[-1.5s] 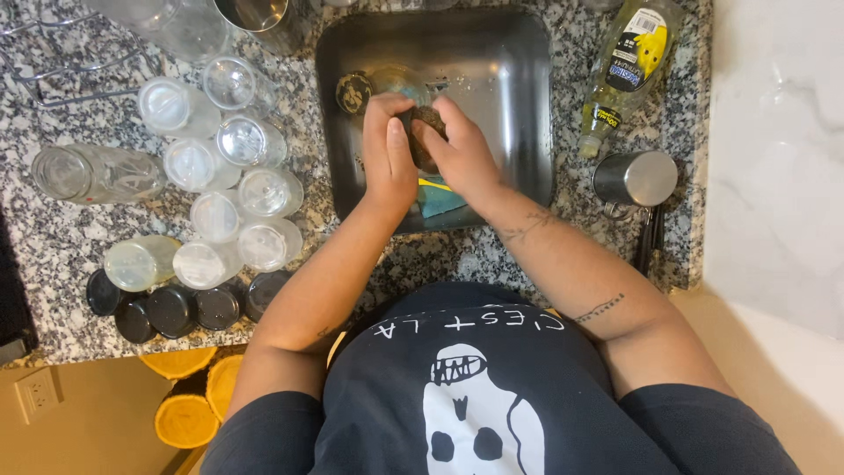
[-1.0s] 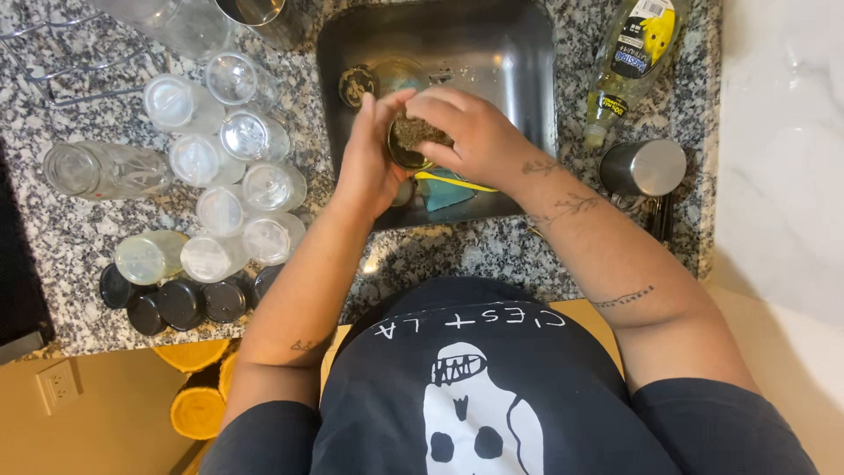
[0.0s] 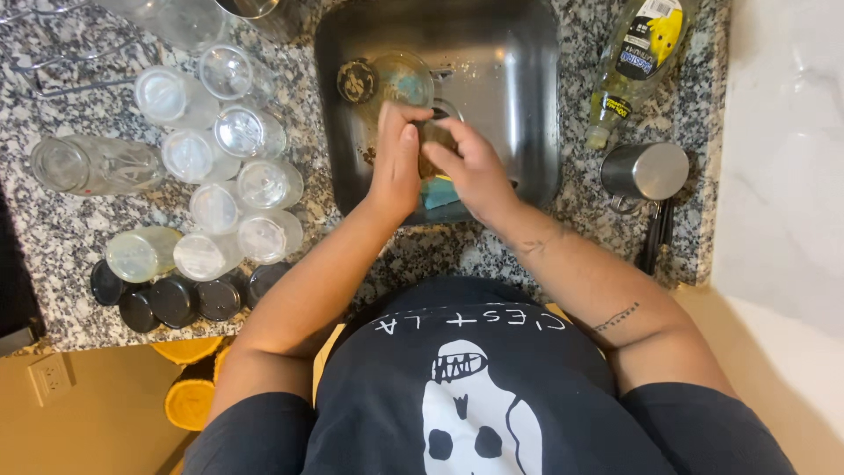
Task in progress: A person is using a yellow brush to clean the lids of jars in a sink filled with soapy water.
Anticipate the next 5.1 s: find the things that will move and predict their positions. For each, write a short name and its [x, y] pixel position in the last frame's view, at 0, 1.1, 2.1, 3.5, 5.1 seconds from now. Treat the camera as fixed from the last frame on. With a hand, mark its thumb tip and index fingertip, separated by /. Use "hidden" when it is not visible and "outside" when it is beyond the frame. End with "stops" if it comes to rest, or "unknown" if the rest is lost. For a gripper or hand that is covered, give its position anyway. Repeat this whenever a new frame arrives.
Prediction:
black jar lid with gold inside: [425, 142] [405, 150] [412, 157] [414, 136] [446, 114]
steel wool scourer: [438, 140] [412, 143] [418, 154] [434, 164] hidden
left hand: [407, 126]/[432, 118] [400, 117]/[423, 129] [394, 129]/[421, 140] [395, 123]/[421, 104] [416, 87]/[460, 89]
right hand: [429, 153]/[423, 137] [414, 172]/[399, 168] [425, 154]/[406, 144] [420, 173]/[420, 146] unknown

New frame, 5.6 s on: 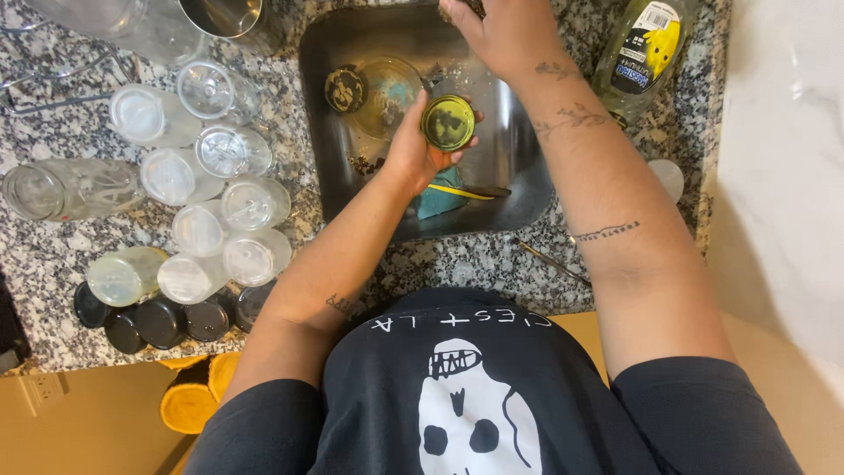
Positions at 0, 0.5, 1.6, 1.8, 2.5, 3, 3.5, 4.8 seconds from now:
black jar lid with gold inside: [448, 123] [451, 118] [447, 146] [450, 145] [440, 141] [452, 146] [432, 128] [408, 155]
steel wool scourer: hidden [457, 21] [472, 122] [475, 119] [478, 118] [473, 117] [482, 130] [423, 137]
left hand: [425, 90]/[469, 101] [426, 88]/[461, 106] [430, 118]/[449, 128] [435, 120]/[453, 126] [452, 147]/[449, 115] [435, 118]/[460, 129] [434, 145]/[428, 100] [393, 134]/[411, 129]

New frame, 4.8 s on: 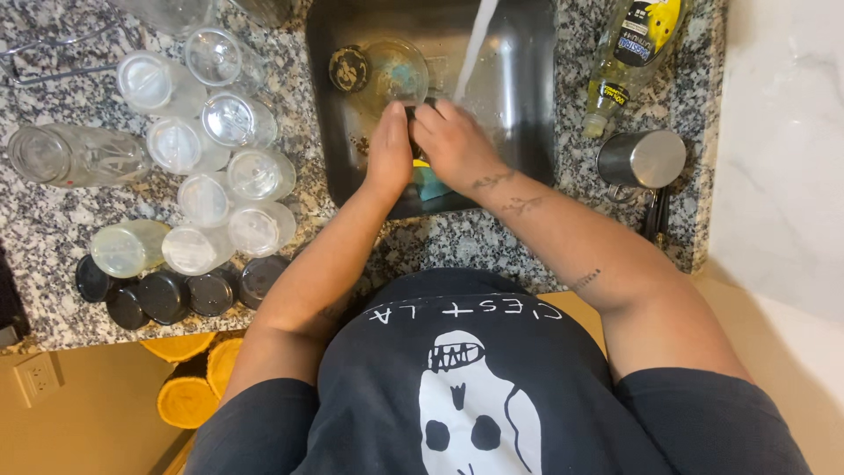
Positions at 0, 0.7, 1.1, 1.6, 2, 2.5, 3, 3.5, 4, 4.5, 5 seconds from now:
black jar lid with gold inside: [411, 128] [407, 136] [403, 133] [377, 115] [432, 112] [420, 126] [419, 140] [414, 124] [404, 122] [400, 163] [392, 167]
steel wool scourer: [426, 111] [416, 134] [411, 130] [436, 122] [483, 125] [464, 107] [428, 143] [427, 139] [423, 128] [410, 156] [404, 156]
left hand: [397, 106]/[414, 103] [392, 99]/[397, 100] [384, 111]/[392, 104] [344, 95]/[377, 83] [415, 83]/[426, 95] [408, 92]/[418, 101] [411, 114]/[405, 114] [401, 102]/[405, 93] [389, 110]/[404, 97] [400, 131]/[389, 130] [386, 159]/[386, 132]
right hand: [416, 146]/[415, 136] [418, 135]/[411, 123] [416, 135]/[406, 125] [426, 125]/[422, 107] [470, 130]/[473, 115] [447, 108]/[453, 99] [431, 144]/[424, 138] [412, 141]/[411, 128] [410, 133]/[408, 119] [403, 159]/[397, 141] [390, 174]/[382, 157]

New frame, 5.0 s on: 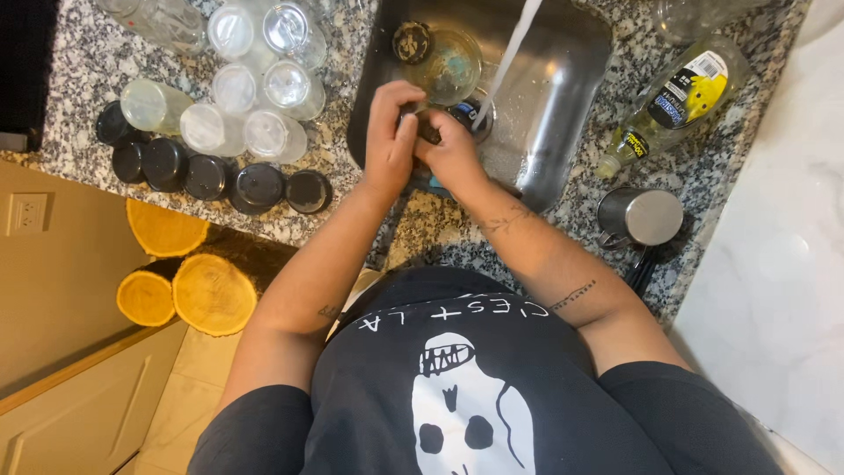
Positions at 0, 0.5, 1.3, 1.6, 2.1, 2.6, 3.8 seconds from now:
black jar lid with gold inside: [410, 124] [412, 116] [420, 122] [419, 118] [418, 119] [397, 115] [444, 119]
steel wool scourer: [429, 131] hidden hidden [429, 126] [427, 123] [450, 108] [507, 101]
left hand: [406, 112]/[417, 92] [404, 91]/[421, 86] [416, 93]/[431, 97] [410, 86]/[427, 90] [409, 88]/[422, 93] [385, 77]/[410, 85] [448, 91]/[460, 89]
right hand: [409, 141]/[409, 124] [425, 127]/[423, 117] [429, 135]/[429, 130] [408, 135]/[410, 123] [405, 135]/[411, 127] [438, 103]/[439, 95] [490, 110]/[497, 98]

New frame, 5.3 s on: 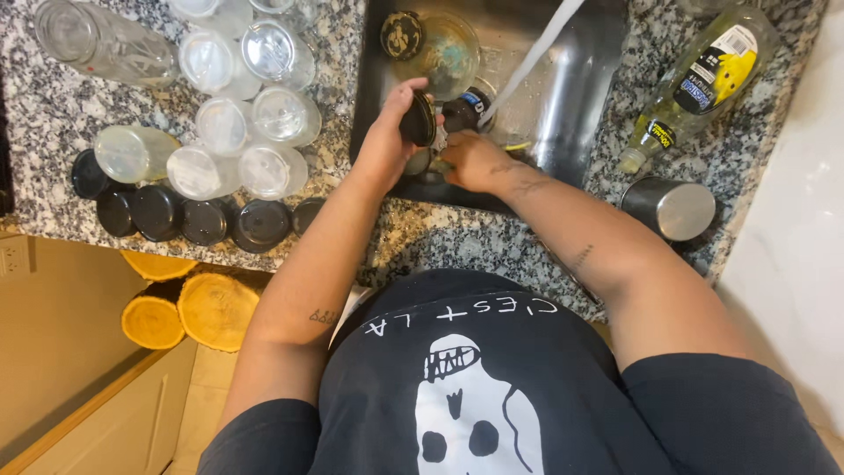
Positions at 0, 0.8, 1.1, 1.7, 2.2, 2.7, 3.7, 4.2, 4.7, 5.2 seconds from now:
black jar lid with gold inside: [418, 119] [435, 125] [435, 135] [432, 122] [436, 102] [429, 111] [438, 98] [404, 109] [427, 112] [431, 103]
blue-green sponge: [444, 170] [454, 123] [450, 125] [441, 108] [461, 83] [442, 93] [457, 79] [473, 120] [445, 166] [463, 127]
left hand: [406, 93]/[427, 84] [414, 101]/[430, 89] [422, 107]/[438, 104] [419, 98]/[434, 96] [428, 97]/[438, 76] [414, 88]/[423, 126] [434, 96]/[433, 83] [370, 81]/[414, 100] [410, 100]/[433, 99] [410, 100]/[437, 68]
right hand: [451, 173]/[451, 171] [445, 115]/[451, 99] [445, 119]/[450, 114] [444, 106]/[447, 97] [450, 98]/[458, 99] [437, 95]/[444, 85] [442, 87]/[452, 87] [457, 110]/[460, 92] [431, 144]/[421, 134] [456, 122]/[448, 111]

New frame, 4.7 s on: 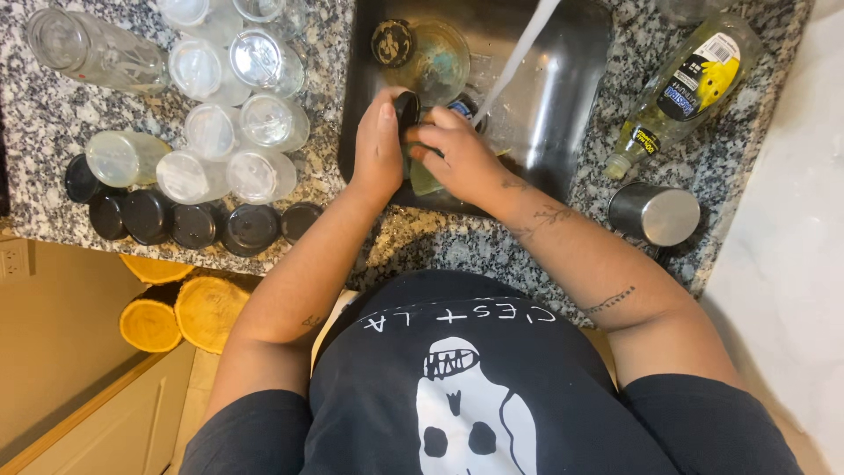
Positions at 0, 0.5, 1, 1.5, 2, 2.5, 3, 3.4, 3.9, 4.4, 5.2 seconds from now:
black jar lid with gold inside: [406, 117] [410, 109] [414, 119] [425, 116] [466, 110] [434, 124] [408, 115] [405, 128] [415, 122] [402, 105] [417, 120]
blue-green sponge: [425, 170] [440, 132] [451, 126] [463, 167] [481, 153] [481, 153] [481, 153] [481, 153] [481, 153] [481, 153] hidden
thin metal utensil: hidden hidden hidden hidden hidden hidden [439, 166] [439, 166] [434, 166] [471, 104] [446, 120]
left hand: [388, 106]/[414, 104] [387, 106]/[416, 74] [410, 123]/[426, 84] [427, 90]/[427, 90] [456, 80]/[470, 91] [432, 92]/[437, 96] [391, 85]/[420, 79] [403, 107]/[419, 94] [417, 96]/[426, 98] [376, 79]/[407, 73] [411, 123]/[418, 82]
right hand: [415, 148]/[404, 139] [438, 127]/[429, 116] [450, 128]/[434, 118] [460, 164]/[448, 157] [491, 48]/[483, 62] outside [461, 162]/[466, 175] [450, 175]/[456, 181] [433, 157]/[442, 155] [463, 110]/[454, 111] [452, 127]/[466, 135]

